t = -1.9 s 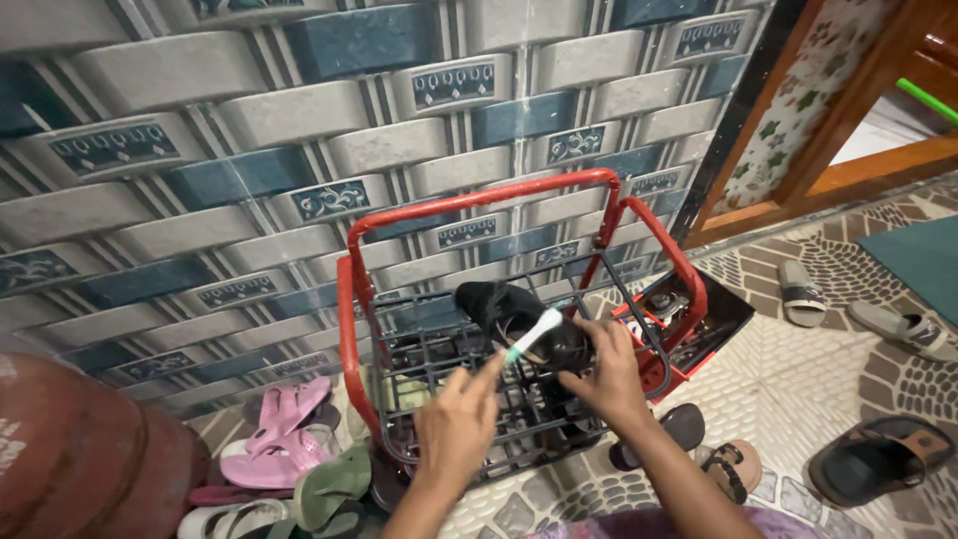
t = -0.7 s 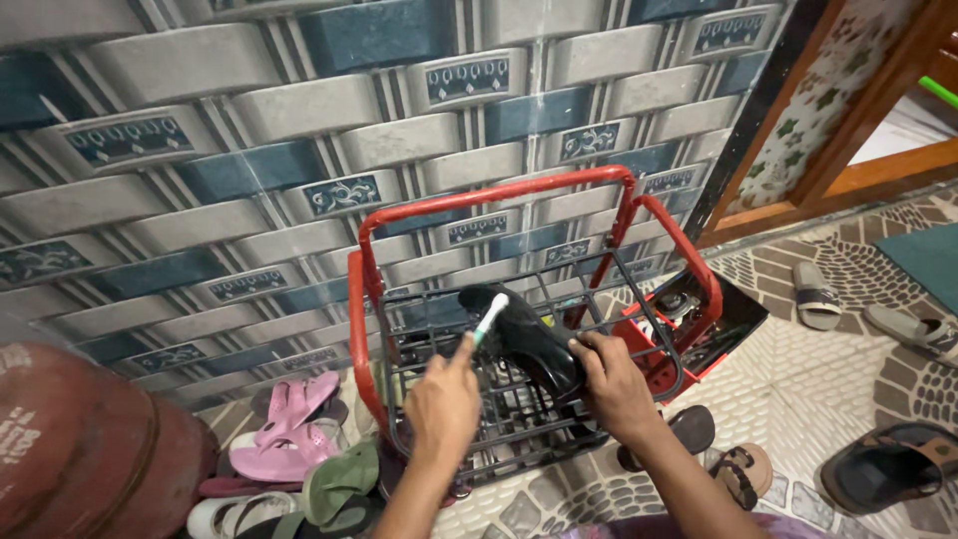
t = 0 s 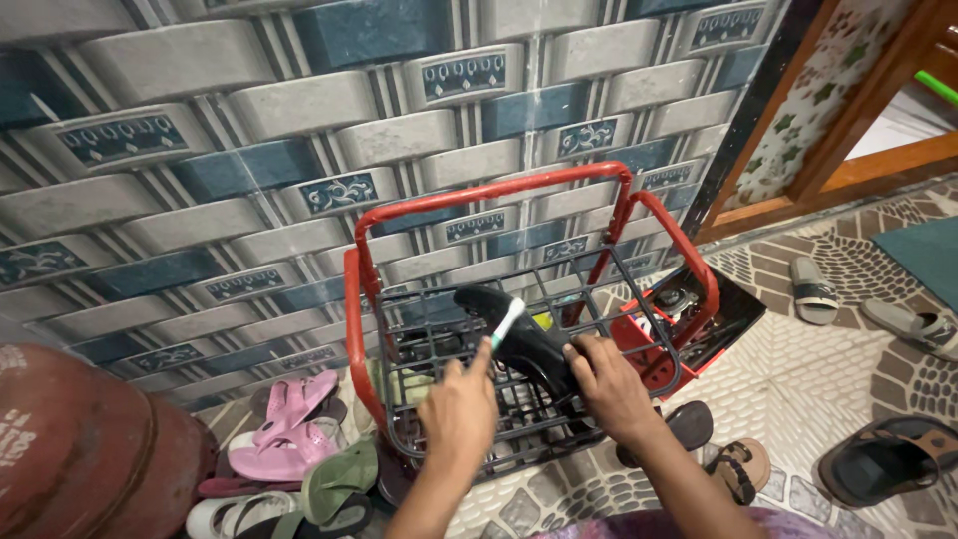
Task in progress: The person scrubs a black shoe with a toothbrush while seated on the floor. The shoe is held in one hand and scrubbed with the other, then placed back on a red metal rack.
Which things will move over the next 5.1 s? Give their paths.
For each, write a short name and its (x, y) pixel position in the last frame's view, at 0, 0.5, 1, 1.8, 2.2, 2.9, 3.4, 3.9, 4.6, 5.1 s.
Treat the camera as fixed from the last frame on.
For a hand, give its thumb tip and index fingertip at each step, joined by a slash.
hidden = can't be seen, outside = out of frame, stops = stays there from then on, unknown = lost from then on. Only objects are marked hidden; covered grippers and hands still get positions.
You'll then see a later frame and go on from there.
black leather shoe: (521, 341) (519, 343) (522, 342) (519, 328) (521, 321) (522, 331) (534, 347) (545, 347) (559, 329) (559, 336)
white and green toothbrush: (501, 329) (508, 346) (473, 315) (537, 353) (502, 340) (497, 314) (461, 318) (503, 350) (486, 324) (579, 362)
left hand: (485, 378)/(486, 342) (488, 393)/(491, 355) (462, 360)/(462, 326) (505, 398)/(515, 363) (478, 378)/(485, 348) (476, 362)/(484, 324) (449, 356)/(449, 329) (482, 390)/(482, 361) (475, 369)/(472, 339) (542, 420)/(551, 380)
right hand: (585, 375)/(569, 345) (581, 378)/(566, 350) (583, 377)/(568, 349) (578, 379)/(549, 369) (575, 379)/(556, 360) (582, 360)/(583, 351) (575, 375)/(589, 334) (593, 373)/(598, 357) (598, 347)/(592, 359) (602, 333)/(589, 351)

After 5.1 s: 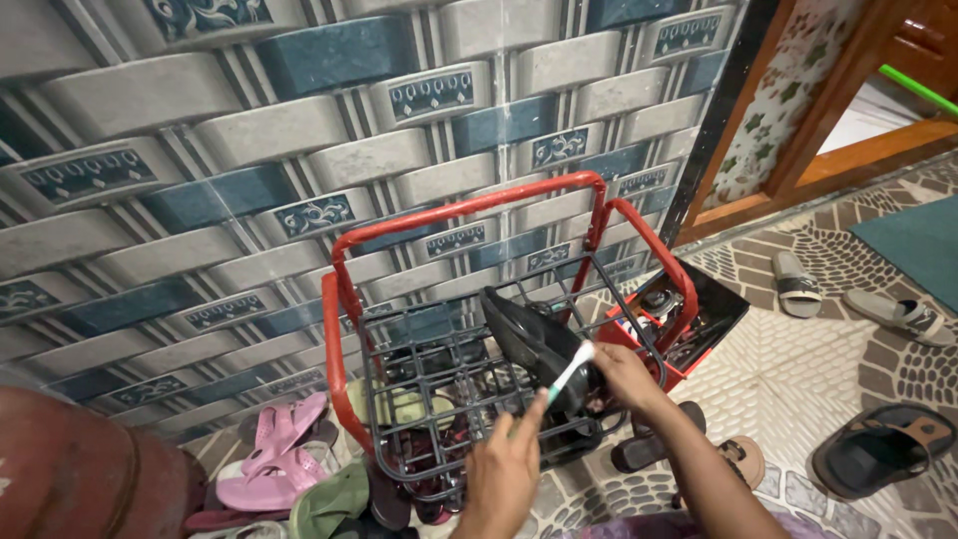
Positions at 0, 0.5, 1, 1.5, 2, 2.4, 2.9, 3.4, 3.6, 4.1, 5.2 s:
black leather shoe: (545, 349) (538, 347) (530, 353) (537, 342) (526, 352) (523, 353) (491, 358) (495, 365) (495, 364) (499, 355) (535, 343)
white and green toothbrush: (564, 376) (544, 372) (479, 340) (456, 345) (456, 348) (452, 342) (532, 373) (414, 348) (492, 357) (415, 349) (550, 370)
left hand: (530, 438)/(537, 396) (515, 427)/(527, 388) (461, 396)/(464, 361) (443, 403)/(447, 359) (443, 397)/(446, 357) (441, 389)/(441, 356) (503, 402)/(513, 377) (405, 394)/(405, 357) (471, 406)/(479, 369) (410, 394)/(407, 364) (521, 424)/(534, 379)
right hand: (588, 345)/(576, 363) (587, 338)/(581, 362) (574, 360)/(584, 365) (583, 355)/(596, 354) (588, 406)/(586, 362) (588, 392)/(587, 370) (553, 412)/(549, 396) (547, 415)/(548, 404) (549, 415)/(547, 400) (557, 405)/(555, 384) (597, 341)/(585, 347)

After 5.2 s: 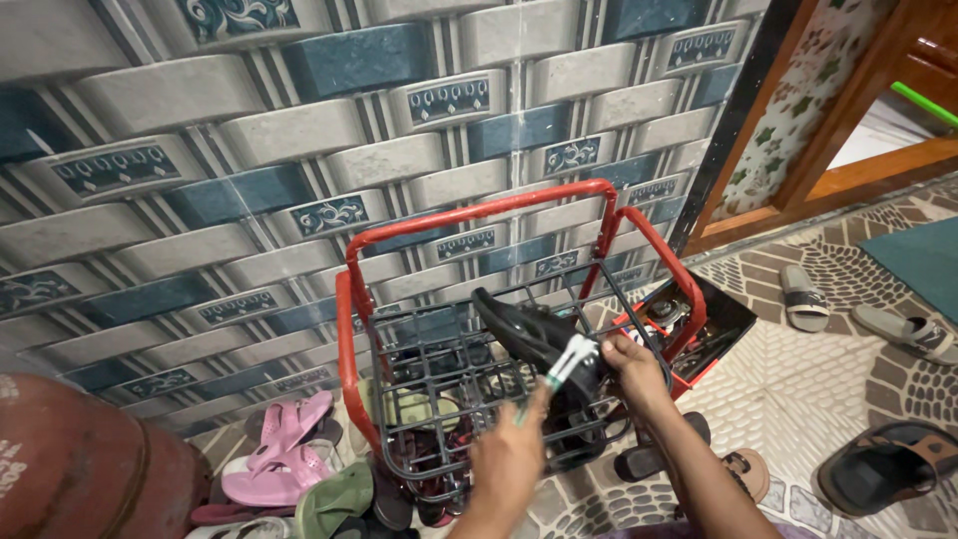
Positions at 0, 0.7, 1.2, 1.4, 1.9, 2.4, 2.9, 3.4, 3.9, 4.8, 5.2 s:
black leather shoe: (543, 344) (534, 354) (528, 350) (528, 351) (526, 359) (523, 361) (521, 361) (523, 357) (531, 416) (535, 444) (534, 397)
white and green toothbrush: (558, 371) (524, 353) (550, 367) (472, 346) (473, 355) (448, 367) (443, 354) (423, 361) (424, 347) (469, 375) (446, 371)
left hand: (529, 425)/(543, 380) (505, 407)/(509, 365) (516, 422)/(522, 372) (465, 393)/(467, 356) (461, 398)/(462, 362) (428, 398)/(437, 373) (423, 398)/(430, 362) (415, 404)/(413, 373) (413, 383)/(411, 353) (448, 402)/(451, 375) (427, 402)/(430, 373)
right hand: (606, 344)/(593, 350) (591, 353)/(583, 358) (591, 353)/(582, 352) (589, 353)/(588, 353) (590, 356)/(591, 347) (593, 354)/(595, 348) (594, 355)/(596, 348) (593, 355)/(597, 346) (617, 421)/(625, 397) (551, 478)/(563, 462) (534, 450)/(543, 441)

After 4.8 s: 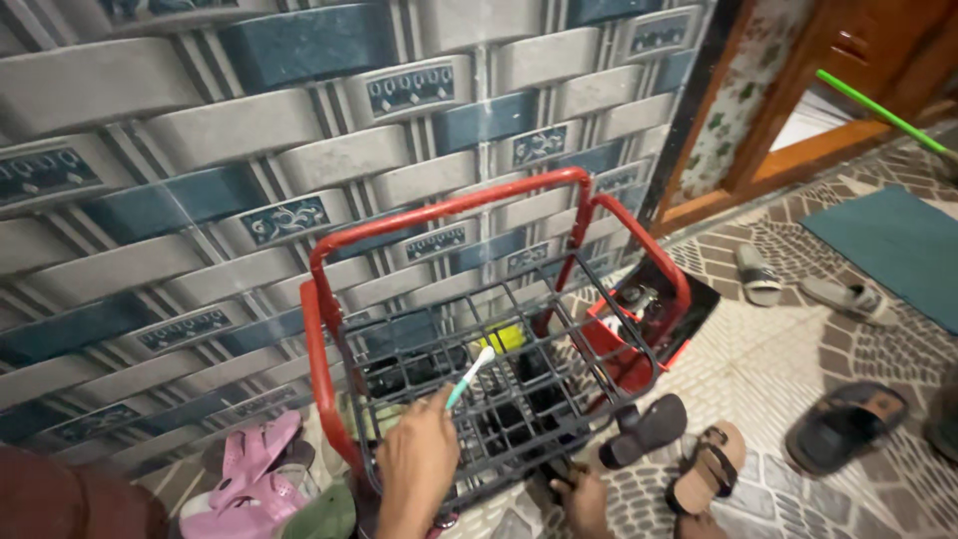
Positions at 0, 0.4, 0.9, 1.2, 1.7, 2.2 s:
black leather shoe: (533, 446) (526, 397) (515, 388) (506, 395) stops
white and green toothbrush: (465, 382) (439, 379) (438, 380) (451, 370) (214, 422) (184, 523)
left hand: (446, 413)/(446, 383) (422, 414)/(422, 383) (422, 413)/(420, 382) (431, 403)/(435, 373) (201, 483)/(188, 445) outside
right hand: (547, 478)/(558, 460) (526, 451)/(534, 440) (524, 446)/(526, 438) (509, 487)/(508, 480) outside/(390, 534) (388, 537)/(390, 527)

